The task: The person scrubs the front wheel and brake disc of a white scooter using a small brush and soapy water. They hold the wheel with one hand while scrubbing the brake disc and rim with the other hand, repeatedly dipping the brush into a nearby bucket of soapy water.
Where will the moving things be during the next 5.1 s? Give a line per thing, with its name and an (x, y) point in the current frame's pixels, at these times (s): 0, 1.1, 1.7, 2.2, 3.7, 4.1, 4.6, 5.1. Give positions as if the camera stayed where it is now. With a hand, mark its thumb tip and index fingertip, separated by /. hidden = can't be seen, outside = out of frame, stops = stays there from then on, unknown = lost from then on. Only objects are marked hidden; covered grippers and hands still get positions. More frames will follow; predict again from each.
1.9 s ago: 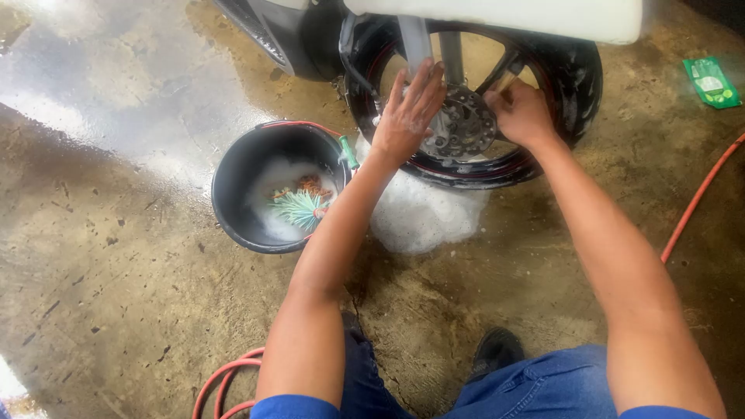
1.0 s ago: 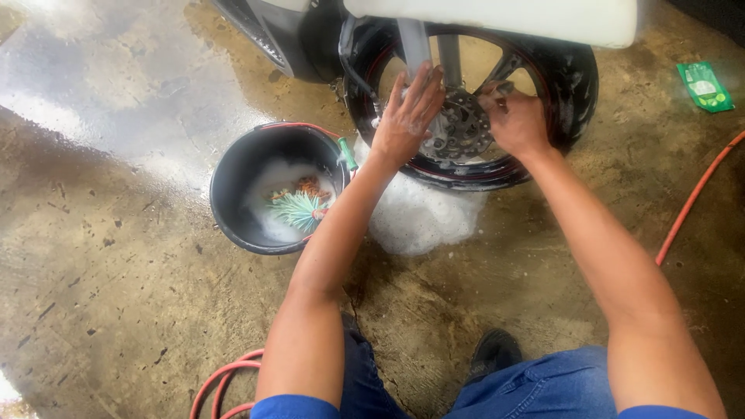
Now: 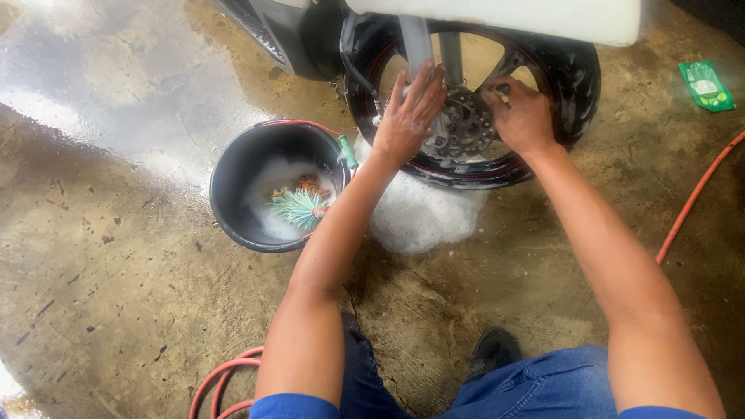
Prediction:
small wooden-handled brush: (498, 93) (497, 93) (489, 97) (491, 90) (492, 87) (500, 83) (507, 71) (499, 82)
right hand: (486, 91)/(490, 87) (493, 90)/(489, 78) (482, 100)/(479, 90) (489, 86)/(488, 78) (481, 91)/(491, 94) (485, 84)/(496, 81) (499, 64)/(503, 65) (488, 93)/(503, 98)

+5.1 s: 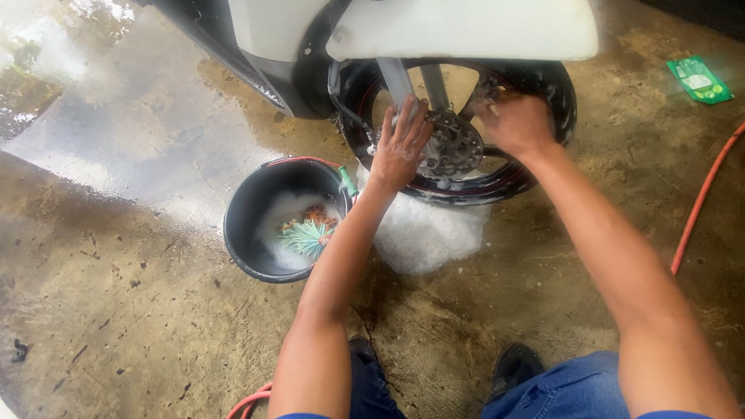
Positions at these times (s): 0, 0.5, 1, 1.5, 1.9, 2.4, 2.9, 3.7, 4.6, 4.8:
small wooden-handled brush: (487, 104) (486, 112) (485, 97) (490, 100) (490, 107) (487, 107) (488, 109) (482, 107) (463, 132) (455, 136)
left hand: (420, 155)/(428, 119) (420, 158)/(430, 121) (419, 158)/(430, 120) (421, 157)/(429, 121) (421, 157)/(430, 121) (421, 158)/(430, 122) (420, 156)/(429, 121) (420, 154)/(428, 113) (420, 142)/(411, 97) (421, 143)/(415, 96)
right hand: (476, 115)/(492, 118) (471, 114)/(480, 121) (470, 108)/(473, 110) (477, 111)/(475, 112) (474, 122)/(472, 120) (475, 121)/(477, 123) (477, 119)/(481, 124) (471, 117)/(478, 126) (451, 131)/(449, 120) (467, 138)/(449, 135)

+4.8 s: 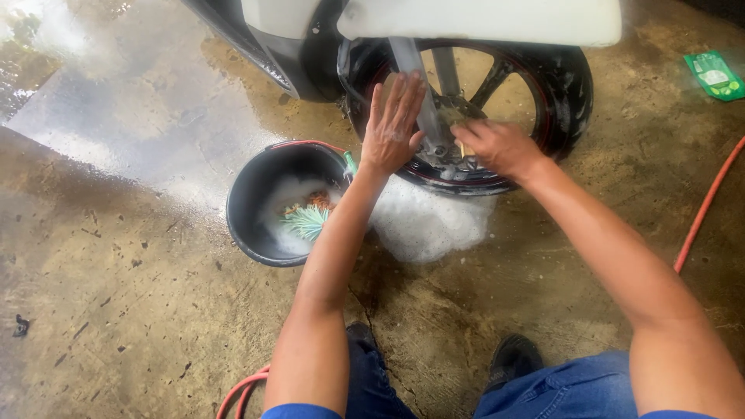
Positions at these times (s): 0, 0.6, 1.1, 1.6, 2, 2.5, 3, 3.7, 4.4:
small wooden-handled brush: (461, 126) (462, 121) (471, 134) (459, 167) (460, 117) (473, 123) (454, 162) (466, 153) (455, 123)
left hand: (426, 133)/(421, 83) (427, 129)/(422, 81) (426, 130)/(423, 81) (426, 125)/(423, 80) (422, 122)/(420, 79) (421, 118)/(422, 79) (420, 117)/(422, 76) (417, 117)/(422, 77) (410, 113)/(420, 75)
right hand: (473, 128)/(455, 124) (469, 125)/(454, 115) (463, 131)/(458, 124) (475, 160)/(456, 160) (473, 125)/(454, 119) (462, 122)/(464, 116) (459, 161)/(454, 157) (479, 158)/(462, 147) (465, 134)/(449, 125)

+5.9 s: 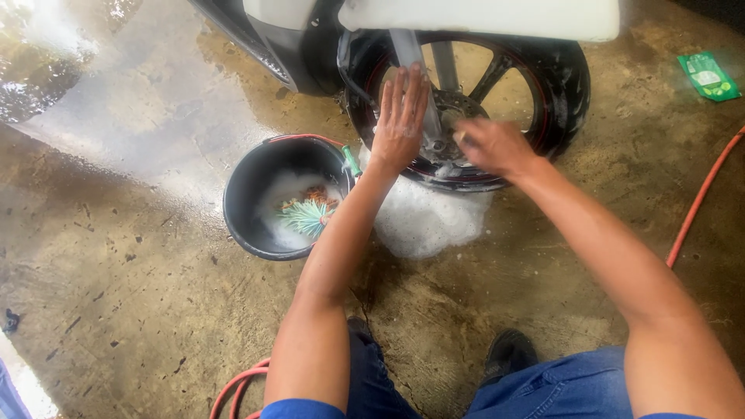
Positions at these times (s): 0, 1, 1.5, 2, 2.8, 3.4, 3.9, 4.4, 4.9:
small wooden-handled brush: (456, 126) (477, 127) (466, 142) (508, 76) (505, 85) stops
left hand: (408, 115)/(425, 77) (425, 120)/(424, 75) (427, 120)/(427, 76) (429, 121)/(428, 77) (432, 131)/(429, 82) (443, 143)/(438, 85) (446, 145)/(441, 86) (443, 142)/(438, 88) (430, 121)/(436, 90)
right hand: (458, 137)/(452, 122) (470, 129)/(471, 117) (474, 147)/(458, 141) (502, 84)/(499, 80) (488, 93)/(487, 96) stops

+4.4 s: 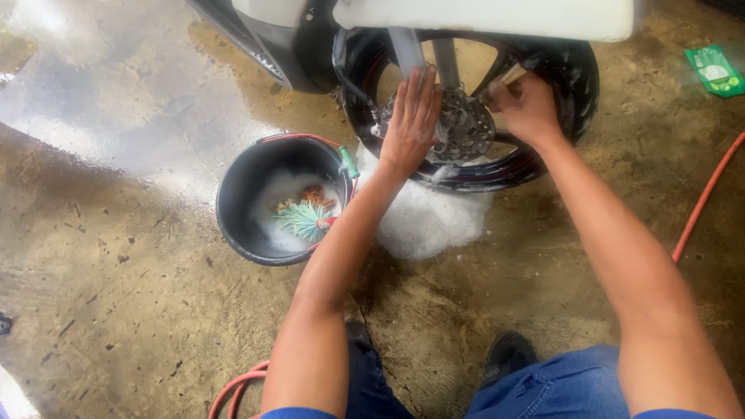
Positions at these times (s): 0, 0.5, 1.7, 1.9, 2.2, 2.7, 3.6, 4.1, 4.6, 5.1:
small wooden-handled brush: (510, 77) (511, 80) (481, 102) (502, 78) (486, 91) (490, 78) (475, 70) (463, 70) (458, 74) (453, 75)
left hand: (442, 138)/(438, 82) (430, 116)/(435, 84) (428, 117)/(433, 83) (429, 115)/(434, 82) (444, 132)/(435, 82) (442, 124)/(434, 91) (441, 122)/(435, 103) (458, 93)/(444, 60) (458, 90)/(454, 77) (455, 89)/(450, 81)
right hand: (494, 88)/(495, 86) (492, 88)/(492, 86) (481, 100)/(485, 100) (485, 77)/(487, 84) (481, 93)/(484, 81) (479, 91)/(480, 92) (469, 88)/(469, 89) (464, 93)/(461, 92) (487, 107)/(498, 89) (546, 122)/(557, 111)

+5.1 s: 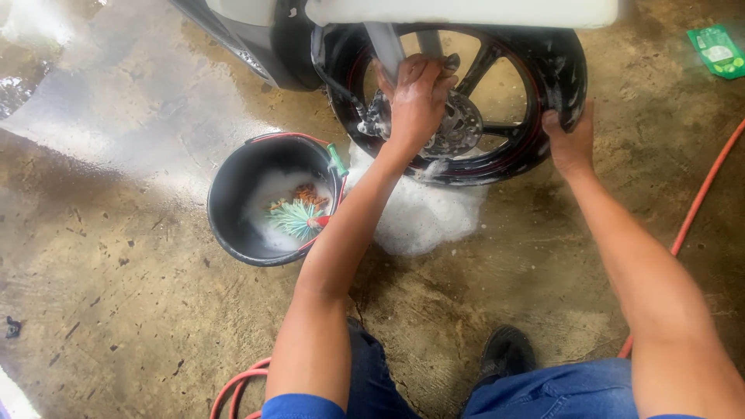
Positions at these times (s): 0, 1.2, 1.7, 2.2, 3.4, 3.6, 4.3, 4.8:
small wooden-handled brush: (448, 66) (438, 73) (446, 65) (466, 63) (470, 74) (468, 77) (462, 90) (472, 77)
black scooter front wheel with brake disc: (455, 98) (456, 103) (462, 112) (462, 112) (462, 112) (462, 112) (473, 130) (454, 120)
left hand: (451, 81)/(446, 73) (437, 79)/(433, 70) (448, 84)/(444, 78) (437, 143)/(433, 88) (416, 79)/(367, 54) (419, 59)/(329, 14) (408, 61)/(328, 5) (421, 58)/(347, 5)
right hand: (549, 111)/(562, 99) (538, 91)/(570, 64) (445, 97)/(450, 60) (461, 78)/(464, 69) (454, 96)/(454, 90) (459, 103)/(460, 95) (453, 110)/(454, 100) (461, 101)/(461, 96)

